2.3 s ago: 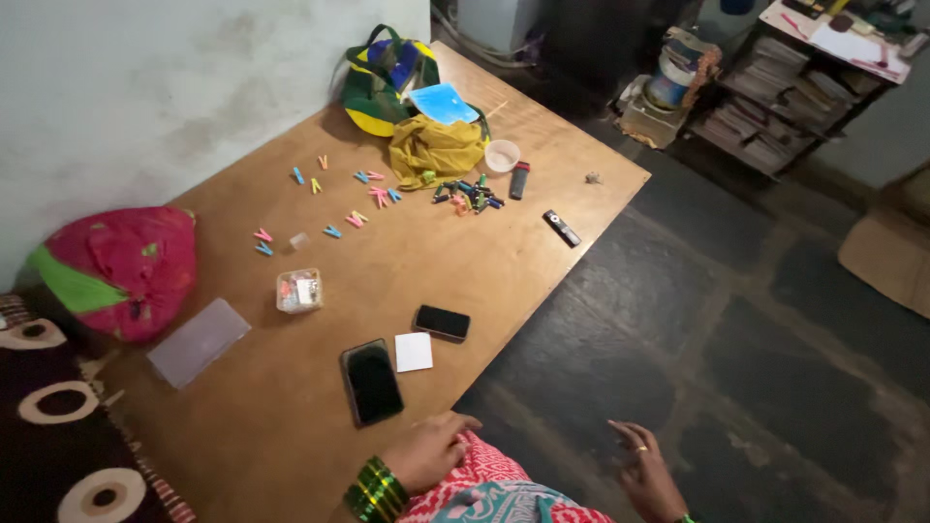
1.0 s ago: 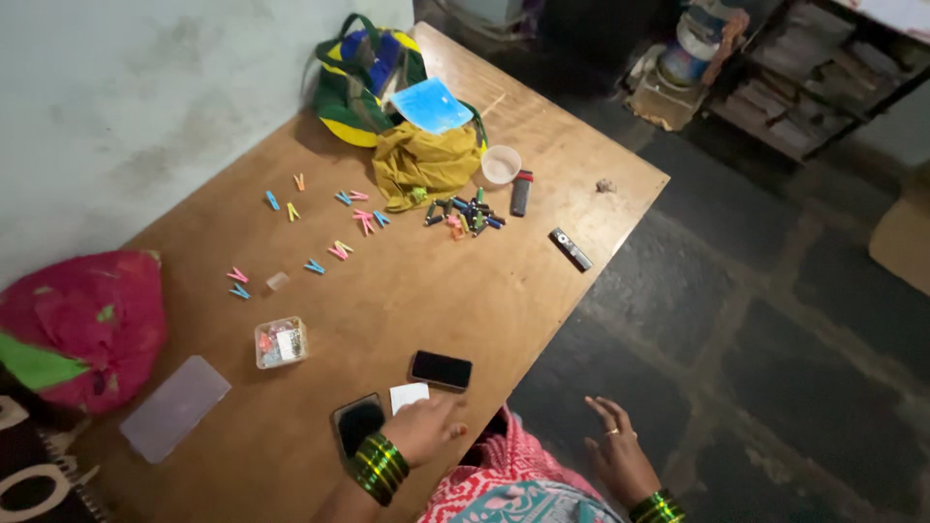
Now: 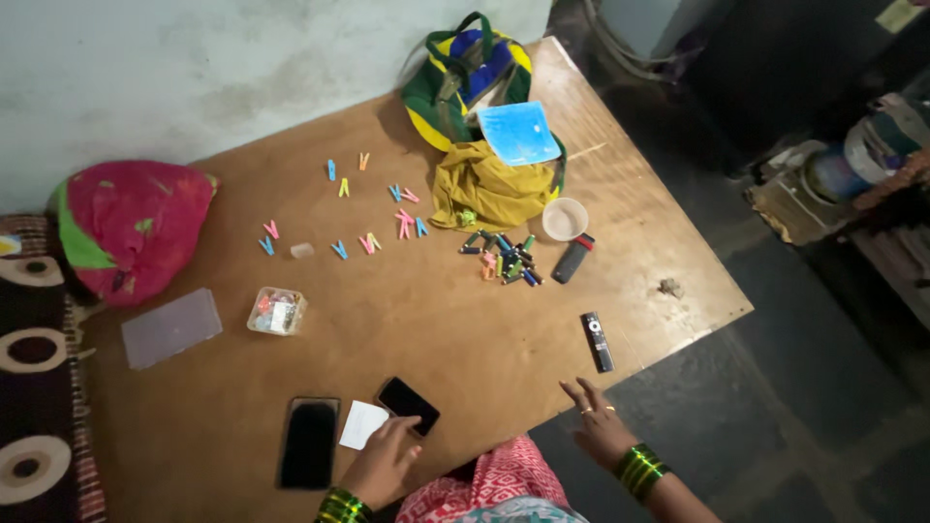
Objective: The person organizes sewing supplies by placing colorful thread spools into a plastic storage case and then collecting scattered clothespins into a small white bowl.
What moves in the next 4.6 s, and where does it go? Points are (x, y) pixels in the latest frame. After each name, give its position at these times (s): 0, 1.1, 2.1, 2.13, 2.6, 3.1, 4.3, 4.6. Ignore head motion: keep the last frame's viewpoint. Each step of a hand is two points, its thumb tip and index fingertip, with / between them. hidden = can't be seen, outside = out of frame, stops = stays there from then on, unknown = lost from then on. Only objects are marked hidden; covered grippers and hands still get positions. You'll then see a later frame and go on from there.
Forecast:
translucent plastic storage case: (171, 328) (171, 328) (171, 328) (171, 328) (129, 334) (203, 295) (485, 271) (496, 276)
left hand: (418, 446)/(416, 416) (180, 392)/(182, 394) (156, 368)/(167, 369) (156, 367)/(165, 367) (165, 342)/(178, 350) (257, 359)/(245, 355) (463, 268)/(409, 252) (440, 251)/(432, 234)
right hand: (578, 435)/(566, 379) (449, 361)/(435, 331) (429, 358)/(423, 323) (429, 358)/(423, 323) (436, 357)/(424, 326) (434, 363)/(429, 329) (535, 330)/(538, 309) (546, 336)/(551, 316)

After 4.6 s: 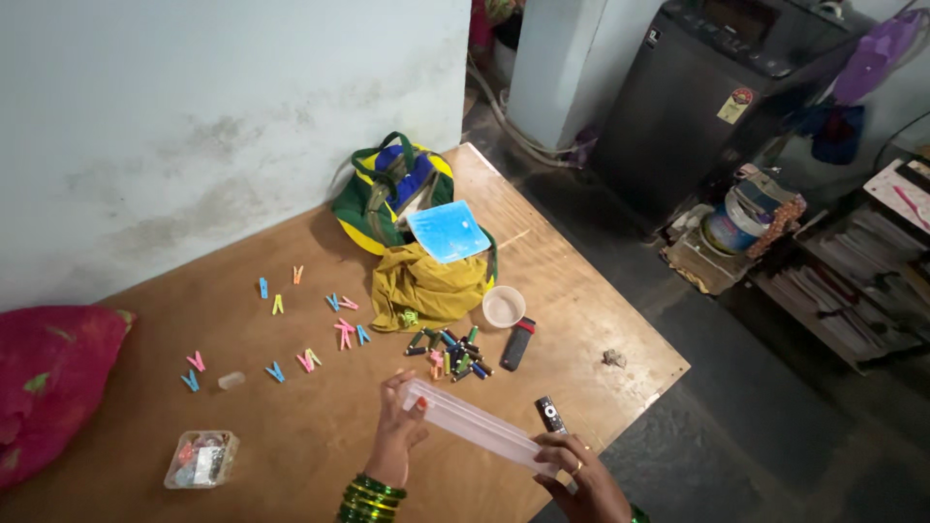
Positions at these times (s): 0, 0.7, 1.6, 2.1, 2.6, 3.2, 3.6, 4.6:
translucent plastic storage case: (480, 427) (449, 411) (435, 401) (433, 387) (440, 384) (428, 370) (425, 417) (391, 449)
left hand: (419, 401)/(408, 379) (423, 414)/(388, 383) (419, 457)/(371, 377) (429, 476)/(362, 375) (434, 476)/(368, 384) (431, 494)/(401, 405) (403, 481)/(373, 423) (332, 483)/(321, 471)
right hand: (540, 481)/(542, 458) (524, 425)/(516, 406) (521, 418)/(521, 370) (529, 411)/(536, 345) (540, 393)/(554, 362) (537, 411)/(545, 347) (529, 419)/(529, 381) (472, 464)/(471, 452)

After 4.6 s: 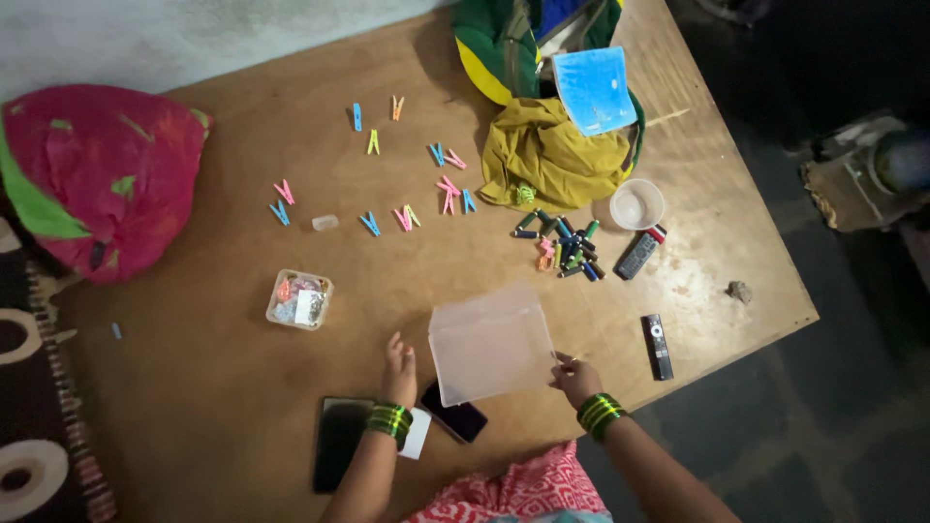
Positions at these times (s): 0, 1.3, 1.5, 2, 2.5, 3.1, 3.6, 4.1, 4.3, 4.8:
translucent plastic storage case: (491, 346) (462, 262) stops
green and navy thread spool pair: (526, 227) (526, 227) (523, 229) (505, 251) (499, 272) (499, 268) (505, 267) stops
left hand: (410, 345)/(397, 327) (405, 314)/(358, 340) (409, 308)/(355, 334) (409, 311)/(357, 337) (410, 309)/(352, 334) (408, 307)/(354, 333) (412, 301)/(358, 326) (411, 301)/(352, 324) stops
right hand: (552, 366)/(550, 351) (527, 266)/(530, 252) (525, 251)/(522, 232) (512, 280)/(513, 271) (504, 307)/(501, 291) (510, 301)/(507, 292) (524, 309)/(518, 305) (525, 308)/(515, 296) (536, 277)/(541, 257) (527, 255)/(540, 245)

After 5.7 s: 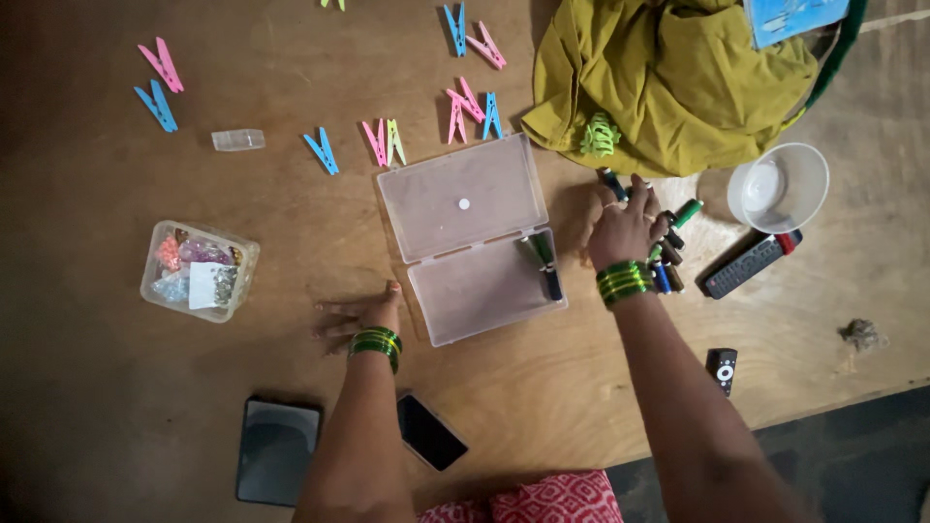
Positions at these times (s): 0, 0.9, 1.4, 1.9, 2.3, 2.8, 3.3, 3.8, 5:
olive green thread spool: (535, 251) (535, 251) (517, 247) (510, 252) (515, 239) (541, 222) stops
dark teal thread spool: (613, 185) (523, 281) (526, 280) (529, 278) (532, 273) (535, 266) (539, 259) stops
light blue and maroon thread spool pair: (628, 187) (628, 187) (628, 187) (628, 187) (628, 187) (628, 187) (639, 151) (602, 197) (511, 223)
left hand: (398, 279)/(313, 309) (390, 283)/(310, 316) (387, 285)/(307, 321) (384, 283)/(311, 319) (383, 288)/(313, 328) (374, 297)/(306, 340) (377, 293)/(313, 336) (377, 274)/(296, 319) (368, 264)/(305, 311)
right hand: (607, 219)/(602, 190) (516, 305)/(510, 278) (518, 292)/(516, 280) (526, 303)/(517, 274) (519, 285)/(522, 280) (526, 284)/(520, 252) (611, 171)/(613, 148) (572, 207)/(588, 194) (493, 267)/(490, 232)

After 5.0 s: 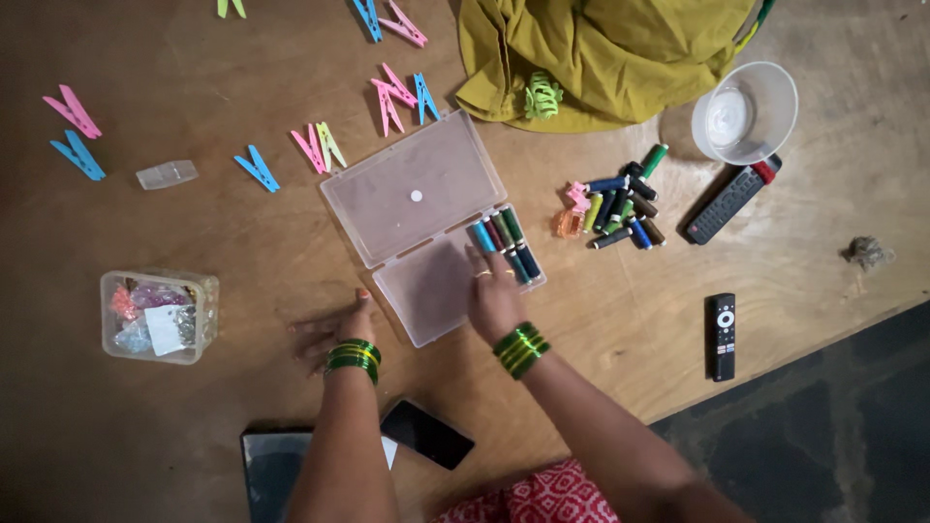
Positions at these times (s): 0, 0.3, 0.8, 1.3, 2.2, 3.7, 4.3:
dark thread spool pair: (609, 208) (609, 205) (608, 200) (575, 249) (501, 268) (506, 281) (506, 281)
light green thread spool: (619, 216) (619, 216) (619, 216) (619, 216) (619, 216) (609, 259) (598, 263)
dark grey thread spool: (610, 238) (610, 238) (610, 238) (610, 238) (610, 238) (608, 282) (616, 278)
left hand: (360, 283)/(303, 331) (364, 282)/(285, 328) (364, 280)/(293, 318) (365, 278)/(290, 317) (364, 280)/(285, 322) (364, 275)/(280, 315) (371, 270)/(290, 308)
right hand: (478, 279)/(473, 245) (596, 219)/(601, 208) (598, 211)/(615, 202) (564, 257)/(579, 253) (494, 287)/(502, 287) (592, 284)/(603, 265) (610, 286)/(629, 280)

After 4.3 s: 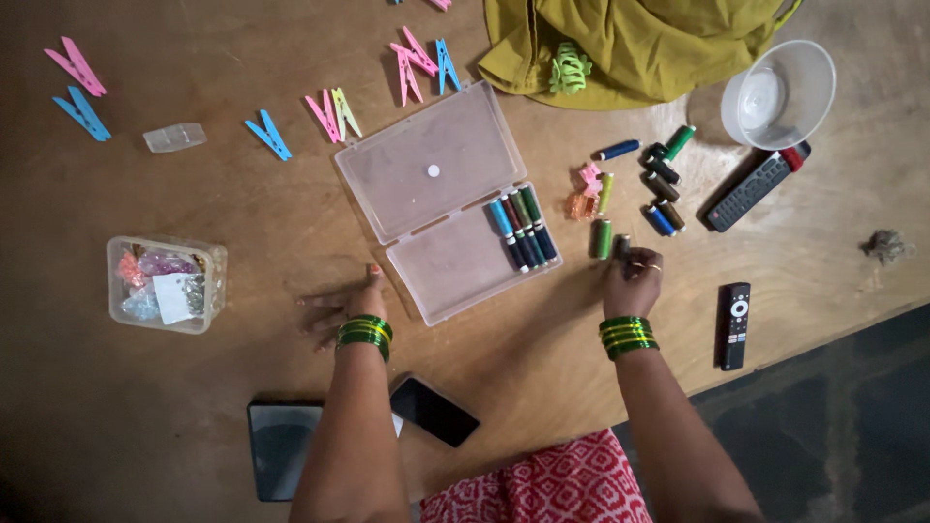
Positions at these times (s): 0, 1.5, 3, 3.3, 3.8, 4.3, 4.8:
light green thread spool: (602, 238) (485, 238) stops
dark grey thread spool: (622, 250) (499, 236) (491, 231) stops
blue and brown thread spool pair: (666, 218) (666, 218) (655, 222) (636, 242) (500, 270) stops
left hand: (378, 260)/(299, 304) (387, 266)/(312, 302) (372, 261)/(298, 301) (373, 265)/(294, 304) (379, 274)/(301, 318) (376, 277)/(299, 330) (379, 282)/(300, 327)
right hand: (614, 260)/(633, 253) (487, 271)/(482, 250) (655, 228)/(672, 218) (623, 247)/(640, 247) (495, 282)/(505, 270) (494, 303)/(496, 303) (597, 229)/(612, 206)

